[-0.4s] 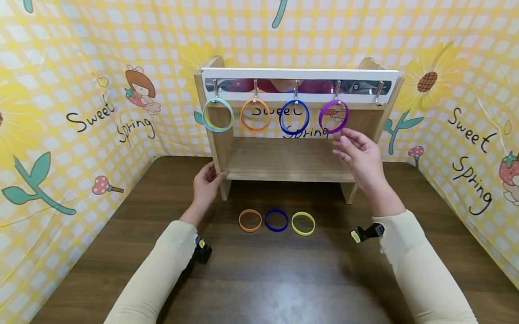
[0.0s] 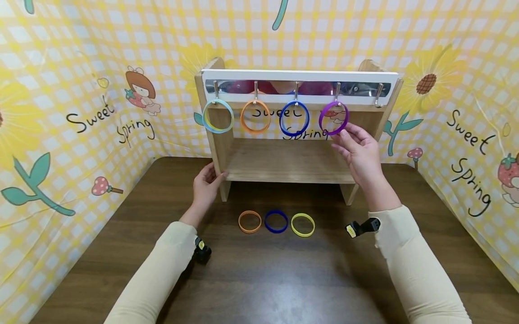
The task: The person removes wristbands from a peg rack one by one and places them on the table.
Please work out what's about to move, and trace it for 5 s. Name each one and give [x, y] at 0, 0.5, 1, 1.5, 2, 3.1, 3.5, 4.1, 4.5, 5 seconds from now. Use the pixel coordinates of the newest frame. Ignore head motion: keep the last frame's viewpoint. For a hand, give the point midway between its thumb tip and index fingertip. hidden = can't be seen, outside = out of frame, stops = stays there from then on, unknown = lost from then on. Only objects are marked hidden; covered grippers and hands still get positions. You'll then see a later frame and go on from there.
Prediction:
purple wristband: [333, 119] [333, 119] [335, 119] [337, 117] [337, 115] [334, 152] [328, 169] [325, 189] [325, 199] [325, 212]
right hand: [331, 128] [331, 126] [332, 126] [335, 124] [338, 120] [338, 150] [335, 165] [329, 182] [326, 191] [325, 205]

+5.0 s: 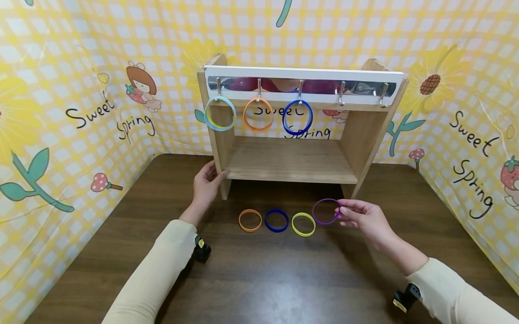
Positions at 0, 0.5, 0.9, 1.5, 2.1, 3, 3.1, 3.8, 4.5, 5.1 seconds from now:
purple wristband: [327, 212] [329, 217] [329, 224] [332, 226] stops
right hand: [327, 205] [329, 213] [331, 218] [333, 220] [333, 222] [331, 223] [331, 223] [334, 220] [336, 192] [329, 162]

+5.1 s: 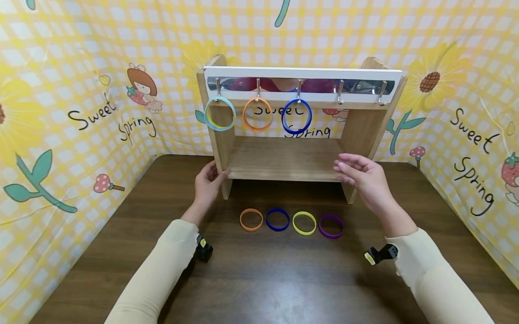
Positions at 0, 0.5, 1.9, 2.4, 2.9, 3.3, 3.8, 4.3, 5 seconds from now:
dark blue wristband: [297, 117] [297, 117] [295, 117] [297, 117] [297, 118] [296, 116] [295, 110] [299, 119] [313, 147]
right hand: [329, 160] [315, 143] [297, 124] [299, 124] [299, 124] [299, 122] [299, 117] [304, 124] [318, 147]

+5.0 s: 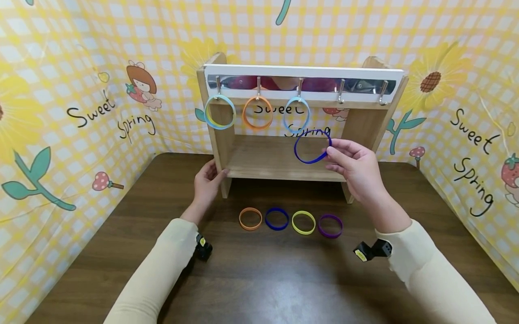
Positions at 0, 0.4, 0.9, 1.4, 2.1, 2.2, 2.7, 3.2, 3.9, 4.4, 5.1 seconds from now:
dark blue wristband: [313, 147] [314, 158] [322, 174] [332, 184] [343, 198] [345, 200] [357, 206] [360, 216] [357, 226] stops
right hand: [319, 146] [319, 156] [326, 169] [335, 179] [345, 195] [347, 197] [357, 204] [361, 213] [358, 222] stops

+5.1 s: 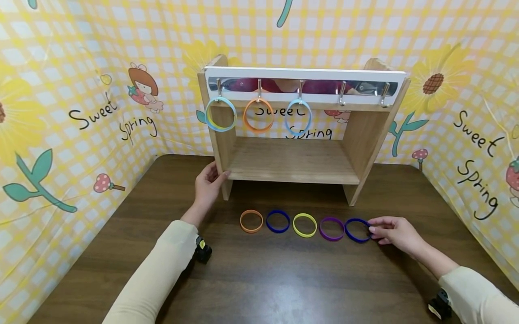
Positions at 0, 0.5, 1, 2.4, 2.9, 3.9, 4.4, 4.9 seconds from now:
right hand: [358, 225] [361, 219] [353, 199] [307, 143] [299, 130] [297, 127] [299, 120] [300, 119]

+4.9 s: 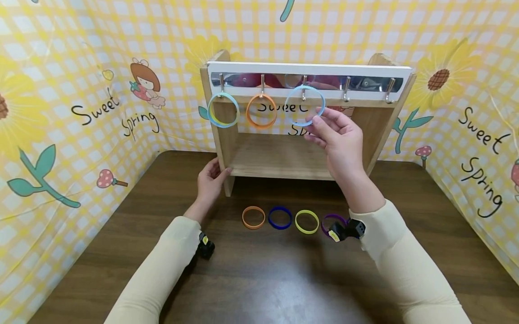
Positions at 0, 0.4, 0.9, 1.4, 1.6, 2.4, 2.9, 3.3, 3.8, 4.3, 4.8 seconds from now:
light blue wristband: [305, 105] [291, 143] [281, 182] [270, 209] [268, 217] [255, 244] [251, 246] stops
right hand: [304, 115] [294, 148] [283, 184] [273, 209] [271, 216] [258, 240] [253, 241] [250, 241] stops

